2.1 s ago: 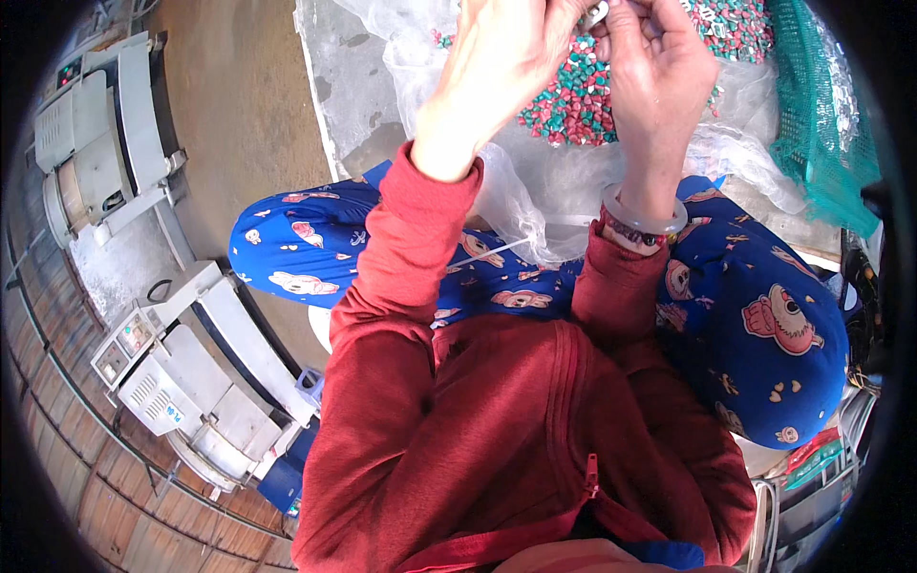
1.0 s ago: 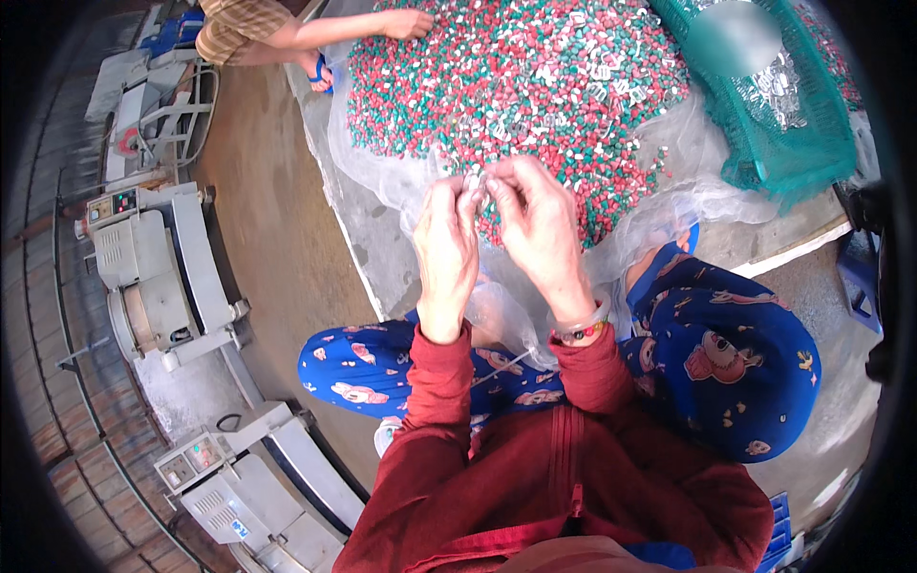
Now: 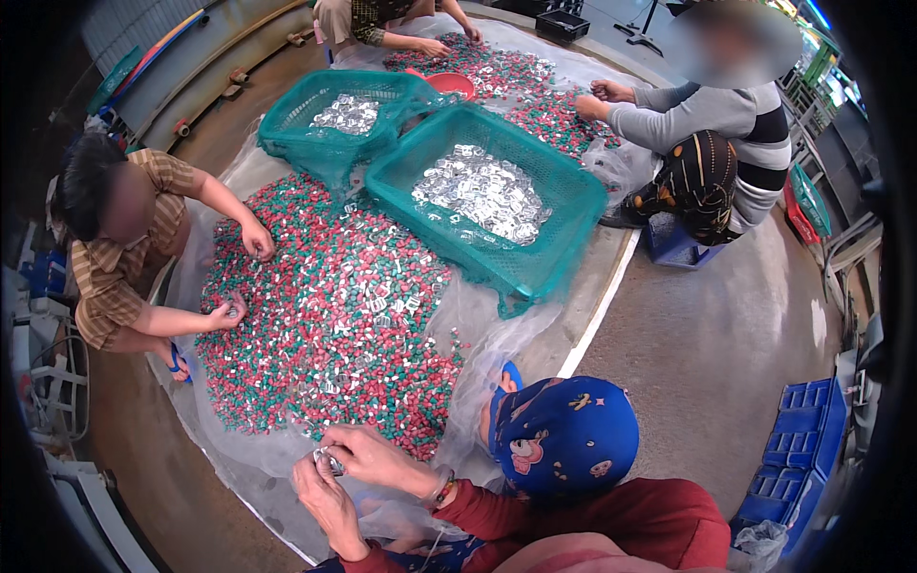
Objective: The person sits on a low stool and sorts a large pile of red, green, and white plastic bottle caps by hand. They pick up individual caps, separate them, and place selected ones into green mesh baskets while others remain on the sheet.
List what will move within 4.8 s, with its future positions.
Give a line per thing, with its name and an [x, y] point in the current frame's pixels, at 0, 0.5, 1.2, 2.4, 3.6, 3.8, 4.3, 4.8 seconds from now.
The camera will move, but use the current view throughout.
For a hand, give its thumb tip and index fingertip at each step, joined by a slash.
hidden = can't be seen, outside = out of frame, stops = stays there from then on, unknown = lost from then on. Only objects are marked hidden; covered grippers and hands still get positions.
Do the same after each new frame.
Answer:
silver metal buckle: [327, 458] [329, 444] [332, 424] [320, 425] [326, 433] [347, 413] [335, 424] [348, 428]
left hand: [321, 459]/[318, 460] [317, 451]/[304, 435] [329, 437]/[318, 418] [321, 433]/[310, 421] [317, 437]/[319, 426] [341, 427]/[337, 414] [323, 439]/[320, 422] [356, 443]/[348, 436]
right hand: [332, 449]/[328, 444] [332, 430]/[323, 418] [335, 415]/[328, 408] [327, 430]/[317, 418] [331, 491]/[298, 475] outside outside outside

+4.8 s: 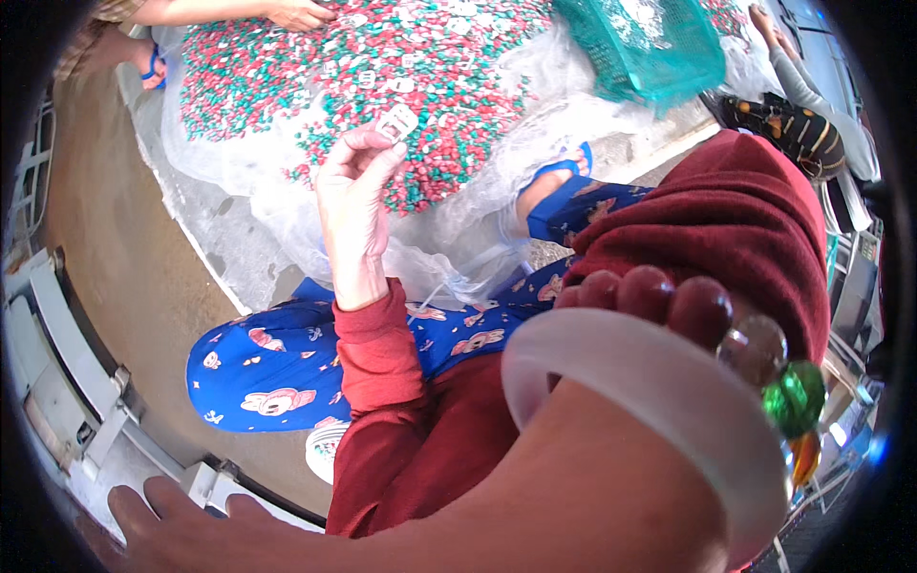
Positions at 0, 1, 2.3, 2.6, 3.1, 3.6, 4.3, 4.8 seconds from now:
silver metal buckle: [397, 123] [388, 93] [399, 100] [384, 74] [413, 112] [411, 122] [417, 122] [399, 149]
left hand: [398, 149]/[389, 135] [377, 121]/[363, 107] [384, 105]/[388, 106] [359, 101]/[349, 107] [399, 130]/[395, 133] [401, 125]/[405, 134] [403, 140]/[409, 141] [384, 150]/[393, 143]
right hand: [365, 500]/[339, 501] [437, 85]/[435, 73] [402, 105]/[400, 98] [376, 92]/[371, 85] [415, 116]/[410, 108] [420, 121]/[416, 118] [421, 133]/[420, 130] [408, 149]/[407, 142]

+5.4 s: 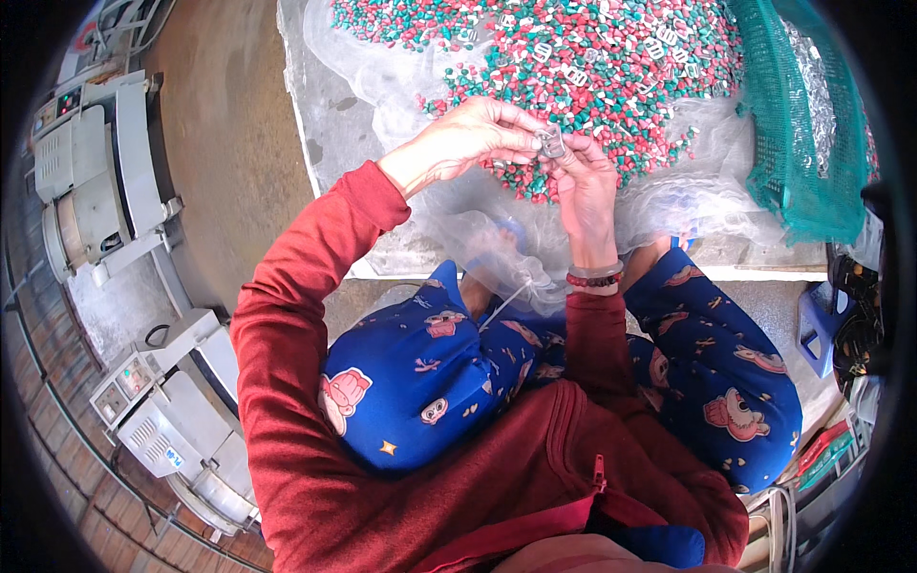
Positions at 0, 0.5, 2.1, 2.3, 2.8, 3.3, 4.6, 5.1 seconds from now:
silver metal buckle: [552, 142] [561, 137] [504, 150] [503, 133] [522, 134] [496, 147] hidden hidden
silver metal buckle: hidden hidden [553, 141] [544, 140] [534, 137] [503, 160] [523, 143] [596, 118]
left hand: [536, 138]/[548, 134] [542, 140]/[539, 134] [499, 158]/[499, 144] [494, 136]/[498, 125] [514, 140]/[517, 130] [492, 152]/[494, 142] unknown
right hand: [559, 145]/[559, 138] [560, 145]/[561, 137] [563, 141]/[558, 129] [554, 143]/[544, 133] [527, 146]/[526, 139] [503, 164]/[508, 153] [531, 155]/[526, 139] [611, 127]/[609, 110]

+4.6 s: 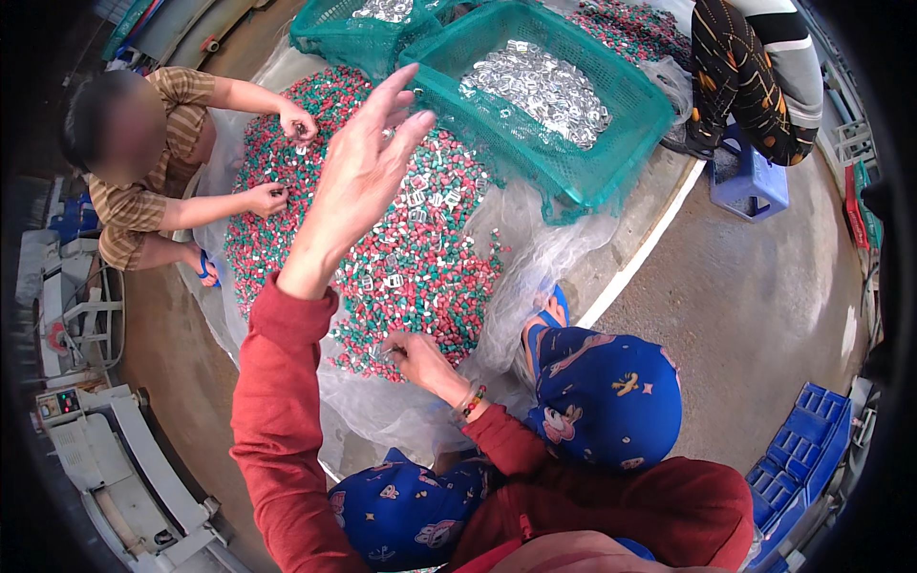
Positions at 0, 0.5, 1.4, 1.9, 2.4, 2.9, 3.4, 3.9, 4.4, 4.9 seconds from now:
silver metal buckle: [387, 351] [400, 309] [378, 350] [371, 344] [370, 347] [381, 350] [390, 326] [481, 259] [406, 302] [376, 355]
left hand: [423, 136]/[409, 91] [381, 316]/[377, 298] [373, 351]/[371, 347] [369, 360]/[367, 345] [370, 357]/[371, 349] [382, 361]/[381, 348] [391, 335]/[391, 327] [398, 278]/[398, 264] [370, 308]/[366, 308] [353, 373]/[361, 373]
right hand: [396, 354]/[388, 347] [409, 306]/[404, 296] [382, 351]/[377, 344] [382, 347]/[377, 338] [385, 354]/[373, 347] [398, 353]/[379, 347] [403, 335]/[393, 330] [484, 267]/[484, 259] [412, 307]/[409, 298] [378, 359]/[375, 349]

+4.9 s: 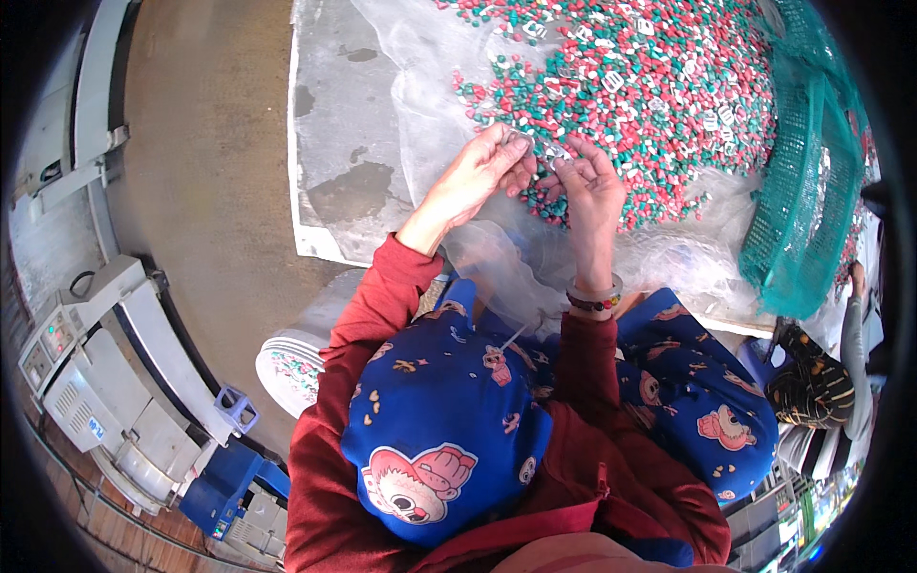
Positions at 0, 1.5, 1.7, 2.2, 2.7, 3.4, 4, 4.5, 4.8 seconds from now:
silver metal buckle: [559, 153] [561, 177] [567, 179] [576, 172] [572, 177] [574, 183] [545, 189] [571, 179] [566, 187]
silver metal buckle: [519, 138] [560, 152] [566, 155] hidden hidden hidden hidden hidden hidden
left hand: [521, 142]/[526, 151] [553, 173]/[550, 168] [559, 177]/[557, 174] [558, 177]/[562, 166] [556, 190]/[559, 186] [563, 191]/[564, 181] [546, 173]/[543, 172] [556, 188]/[562, 174] [555, 181]/[555, 175]
right hand: [559, 161]/[561, 145] [570, 175]/[565, 168] [574, 175]/[571, 169] [587, 169]/[582, 162] [584, 170]/[579, 167] [583, 176]/[578, 174] [564, 178]/[559, 174] [583, 175]/[579, 173] [578, 177]/[574, 176]

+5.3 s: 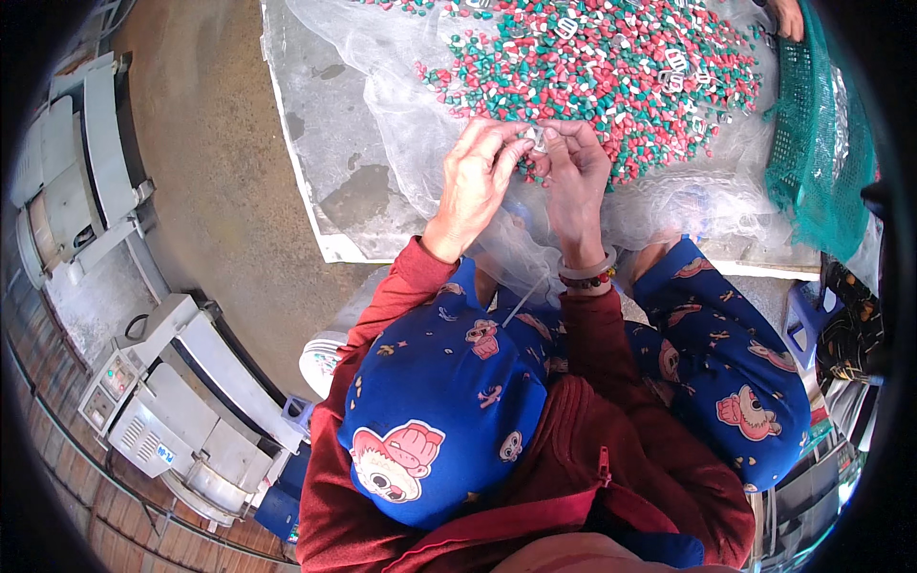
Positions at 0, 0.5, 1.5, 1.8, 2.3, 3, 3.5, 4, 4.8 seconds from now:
silver metal buckle: [534, 139] [535, 136] [546, 130] [551, 101] [554, 98] [560, 93] [564, 120] [676, 128] [635, 139]
left hand: [521, 143]/[521, 127] [521, 143]/[525, 124] [527, 138]/[524, 126] [545, 135]/[528, 131] [482, 151]/[469, 139] [551, 103]/[545, 91] [549, 109]/[541, 103] [668, 122]/[663, 109] [632, 141]/[630, 132]
right hand: [547, 132]/[542, 129] [540, 138]/[537, 124] [559, 123]/[558, 115] [570, 102]/[569, 91] [509, 152]/[504, 137] [562, 110]/[567, 100] [580, 127]/[578, 123] [684, 155]/[684, 136] [651, 149]/[648, 135]

